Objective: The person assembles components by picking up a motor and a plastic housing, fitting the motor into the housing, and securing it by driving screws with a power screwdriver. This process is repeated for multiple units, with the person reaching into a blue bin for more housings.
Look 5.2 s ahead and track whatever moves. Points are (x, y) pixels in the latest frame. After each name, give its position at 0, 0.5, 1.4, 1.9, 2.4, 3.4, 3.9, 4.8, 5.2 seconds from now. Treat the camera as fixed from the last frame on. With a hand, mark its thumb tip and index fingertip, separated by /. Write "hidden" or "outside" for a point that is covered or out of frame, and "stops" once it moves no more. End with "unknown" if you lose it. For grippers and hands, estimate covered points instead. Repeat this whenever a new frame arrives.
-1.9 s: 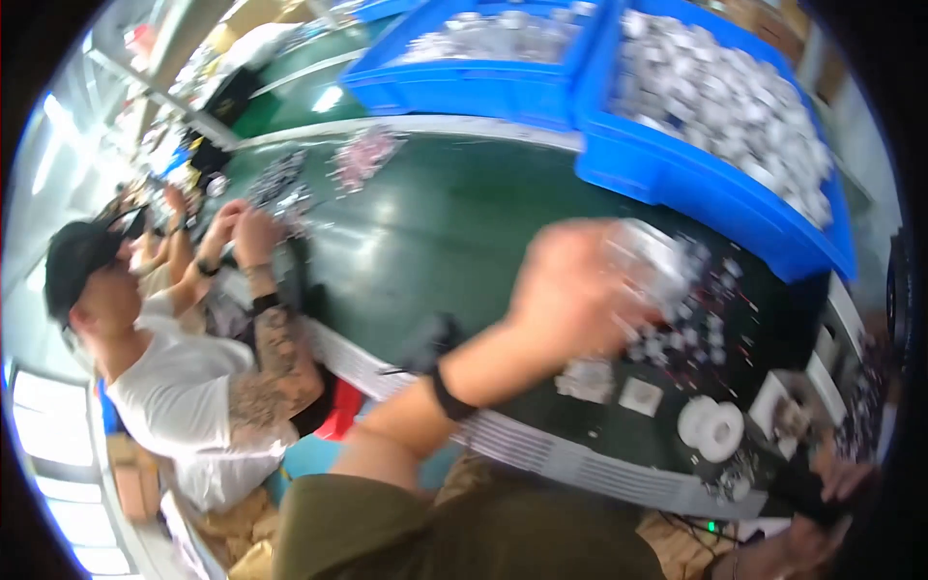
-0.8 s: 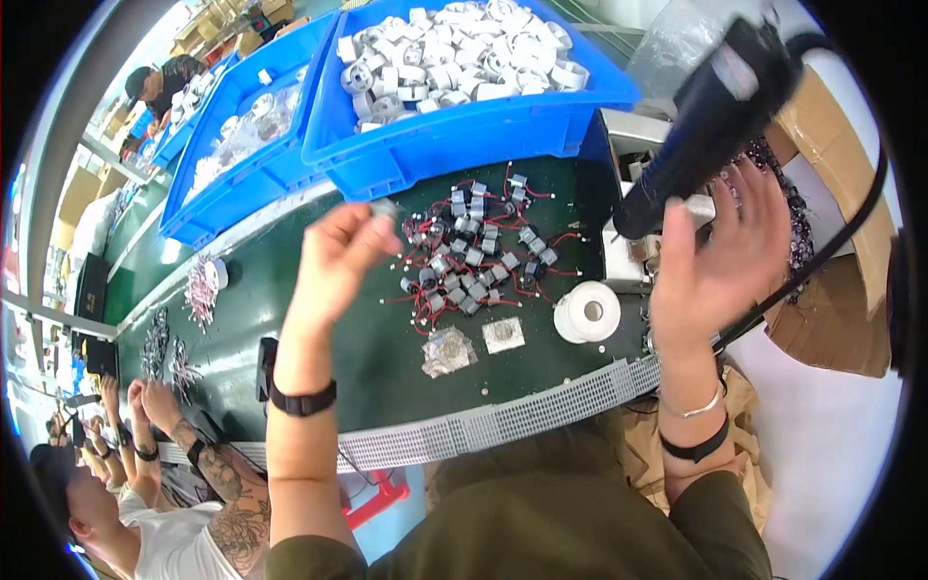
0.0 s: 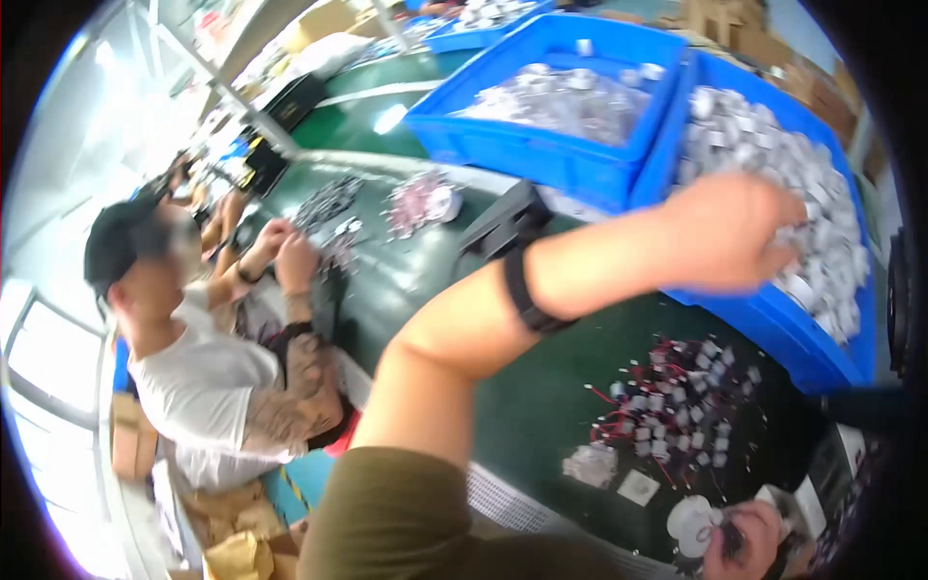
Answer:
black power screwdriver: (870, 410) (870, 410) (870, 410) (870, 410) (870, 410) (802, 564) (801, 557) (788, 554) (790, 543)
small motor with red wires: (731, 541) (741, 516) (744, 550) (722, 540) (707, 521) (697, 510) (697, 513) stops
left hand: (783, 263)/(780, 230) (633, 272)/(580, 260) (679, 521)/(723, 489) (683, 528)/(731, 510) (678, 532)/(730, 496) (670, 521)/(700, 513) (671, 525)/(701, 515) (679, 532)/(702, 522) (677, 532)/(701, 521)
right hand: (716, 531)/(728, 518) (726, 523)/(744, 510) (727, 561)/(758, 539) (712, 551)/(735, 537) (716, 534)/(724, 518) unknown

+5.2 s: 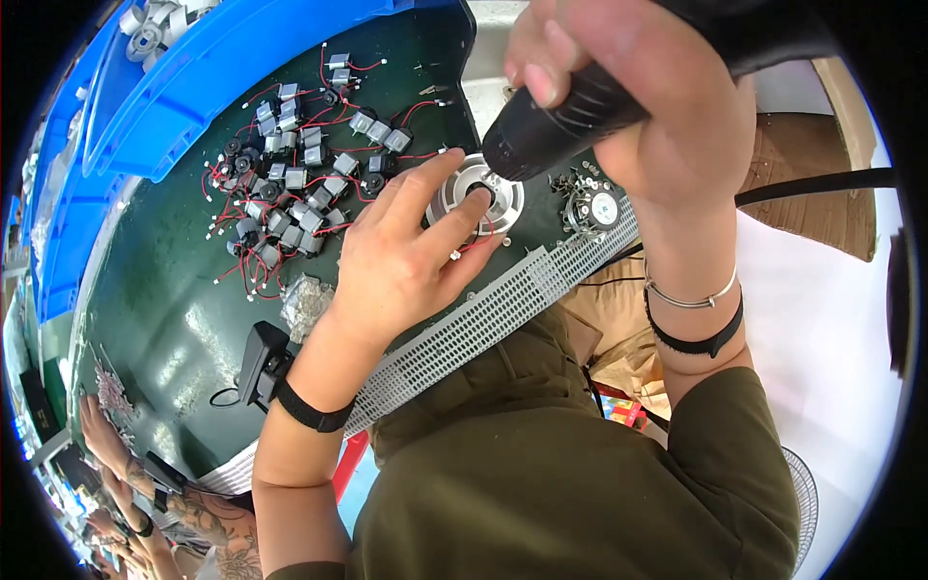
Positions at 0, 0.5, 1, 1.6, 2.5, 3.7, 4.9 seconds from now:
black power screwdriver: (624, 80) (657, 49) outside outside stops
small motor with red wires: (480, 196) (490, 193) (156, 258) hidden hidden hidden hidden
round white plastic housing: (480, 197) (492, 194) (160, 252) (118, 285) (118, 285) (118, 285) hidden
small motor with red wires: hidden hidden hidden hidden (467, 174) (512, 174) (484, 192)
left hand: (481, 238)/(478, 201) (496, 238)/(486, 200) (173, 271)/(128, 251) (235, 172)/(223, 184) (196, 42)/(193, 39) (454, 192)/(445, 166) (491, 242)/(466, 152)
right hand: (515, 7)/outside (563, 66)/outside outside (428, 92)/outside (444, 197)/(437, 164) (527, 197)/(511, 156) (488, 212)/(489, 176)

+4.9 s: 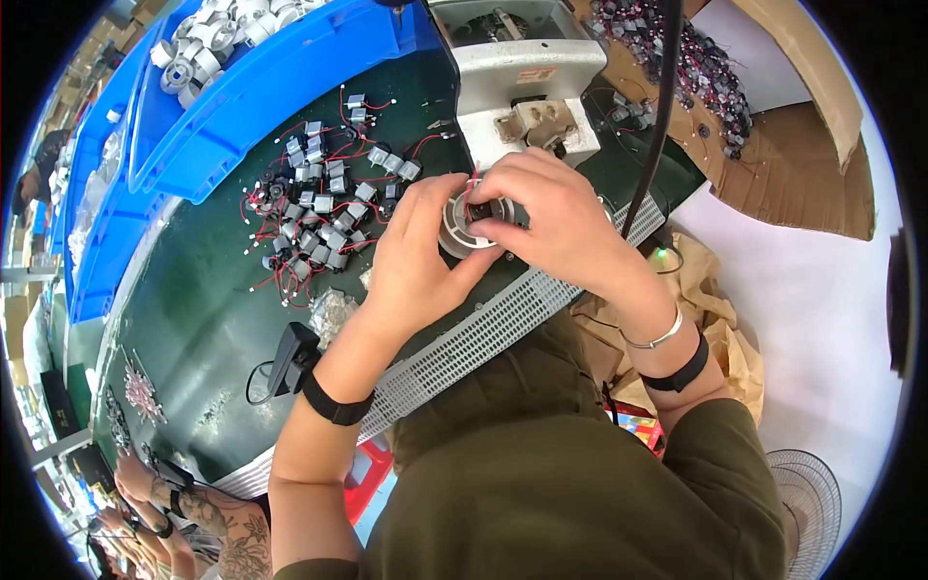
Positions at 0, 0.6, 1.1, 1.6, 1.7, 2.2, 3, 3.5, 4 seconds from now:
black power screwdriver: (394, 4) (394, 4) outside (621, 88) (615, 88) (613, 86) (619, 99) (607, 122) (566, 126)
small motor with red wires: (480, 212) (488, 215) (472, 216) (468, 223) (467, 223) (466, 225) (467, 225) (472, 214) (477, 214)
left hand: (492, 257)/(463, 179) (483, 263)/(482, 216) (475, 251)/(479, 214) (462, 259)/(471, 218) (461, 262)/(470, 220) (463, 266)/(470, 221) (465, 264)/(471, 220) (471, 248)/(474, 215) (478, 249)/(479, 218)
right hand: (485, 229)/(483, 198) (486, 17)/(490, 2) unknown

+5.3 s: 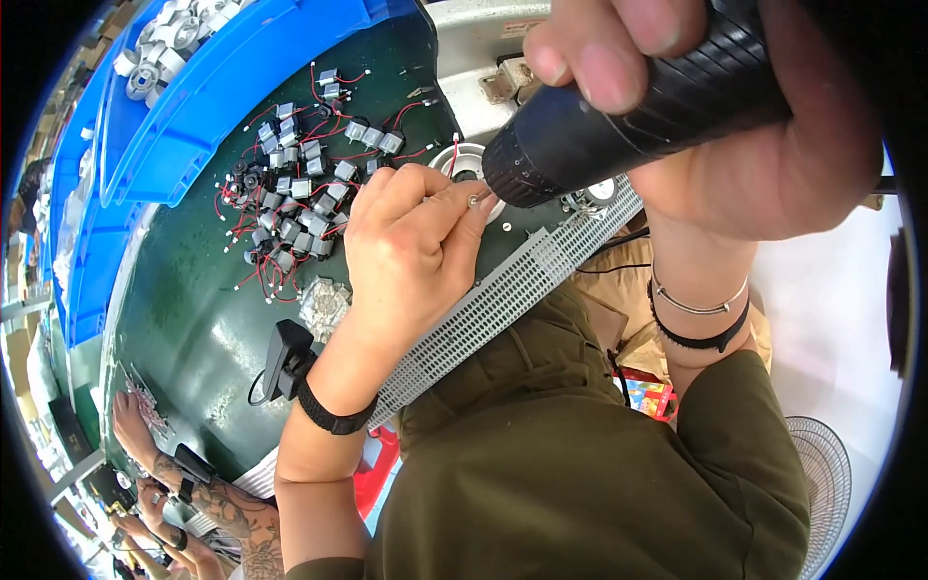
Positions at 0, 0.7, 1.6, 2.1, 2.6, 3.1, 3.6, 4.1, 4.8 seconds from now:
black power screwdriver: (667, 101) (649, 92) (566, 73) (537, 79) outside outside outside stops
round white plastic housing: (467, 177) (467, 177) (462, 184) (465, 186) (446, 193) (208, 296) (122, 354) hidden hidden
small motor with red wires: hidden hidden hidden hidden hidden hidden (164, 188) (401, 140) (441, 145)
left hand: (478, 204)/(475, 193) (478, 197)/(473, 193) (467, 228)/(467, 194) (472, 231)/(471, 196) (474, 223)/(458, 187) (149, 282)/(129, 275) (180, 195)/(179, 203) (132, 63)/(123, 62) (178, 34)/(164, 45)
right hand: outside outside outside (484, 33)/outside unknown

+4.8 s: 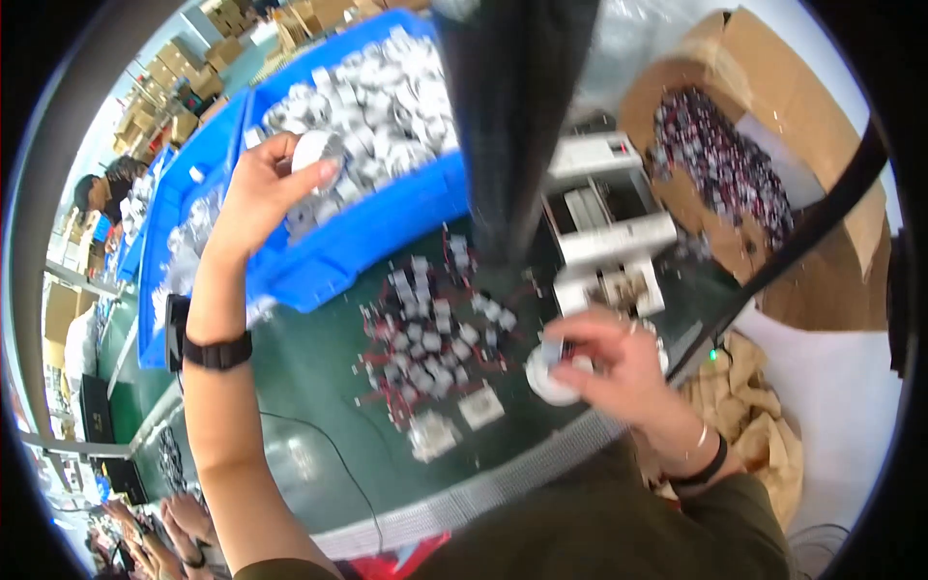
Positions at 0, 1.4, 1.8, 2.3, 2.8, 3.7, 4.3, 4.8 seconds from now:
black power screwdriver: (510, 109) (510, 109) (510, 109) (555, 160) (668, 254) (694, 289) (630, 301) (664, 298)
small motor with red wires: (557, 351) (566, 369) (571, 368) (562, 368) (557, 368) (559, 371) (563, 371) (566, 374)
round white plastic housing: (318, 157) (562, 373) (568, 369) (562, 366) (556, 367) (557, 369) (562, 368) (567, 371)
left hand: (334, 168)/(317, 169) (561, 398)/(565, 336) (563, 401)/(549, 338) (557, 391)/(563, 368) (553, 392)/(557, 370) (560, 398)/(557, 371) (565, 393)/(559, 372) (571, 397)/(567, 373)
right hand: (552, 376)/(546, 334) (591, 371)/(570, 368) (617, 246)/(616, 186) (549, 66)/(502, 40) (720, 247)/(719, 192) (710, 285)/(713, 202) (626, 310)/(626, 202) (615, 315)/(625, 189)

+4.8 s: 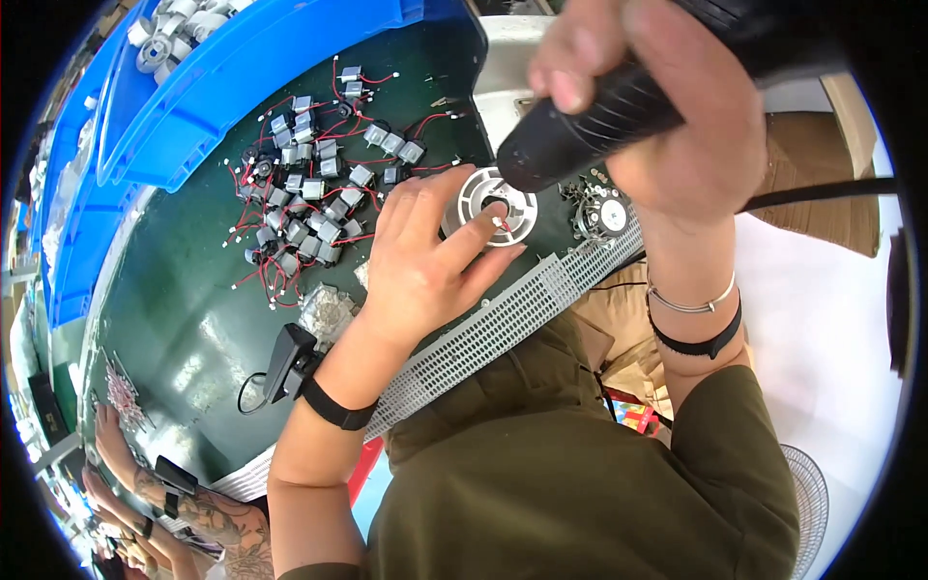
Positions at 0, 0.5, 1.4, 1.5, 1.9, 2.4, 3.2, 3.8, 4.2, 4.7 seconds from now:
black power screwdriver: (638, 94) (621, 85) (638, 4) (616, 2) (534, 10) outside stops
small motor with red wires: (494, 207) (493, 208) (490, 211) (457, 219) (264, 268) (141, 316) hidden hidden hidden hidden
round white plastic housing: (494, 207) (497, 208) (494, 208) (464, 213) (154, 290) (146, 316) (146, 316) (146, 316) hidden hidden
small motor with red wires: hidden hidden hidden hidden hidden (267, 144) (469, 164) (585, 91) (553, 175) (492, 190)
round white plastic housing: hidden hidden hidden hidden hidden hidden (212, 45) (412, 182) (476, 195) (479, 198)
left hand: (503, 249)/(495, 212) (508, 252)/(501, 215) (507, 245)/(492, 216) (473, 237)/(452, 208) (151, 283)/(103, 281) (269, 147)/(267, 138) (210, 43)/(219, 17) (450, 258)/(424, 126) (494, 229)/(458, 147) (499, 226)/(463, 156)
right hand: (582, 17)/outside outside (547, 32)/outside unknown

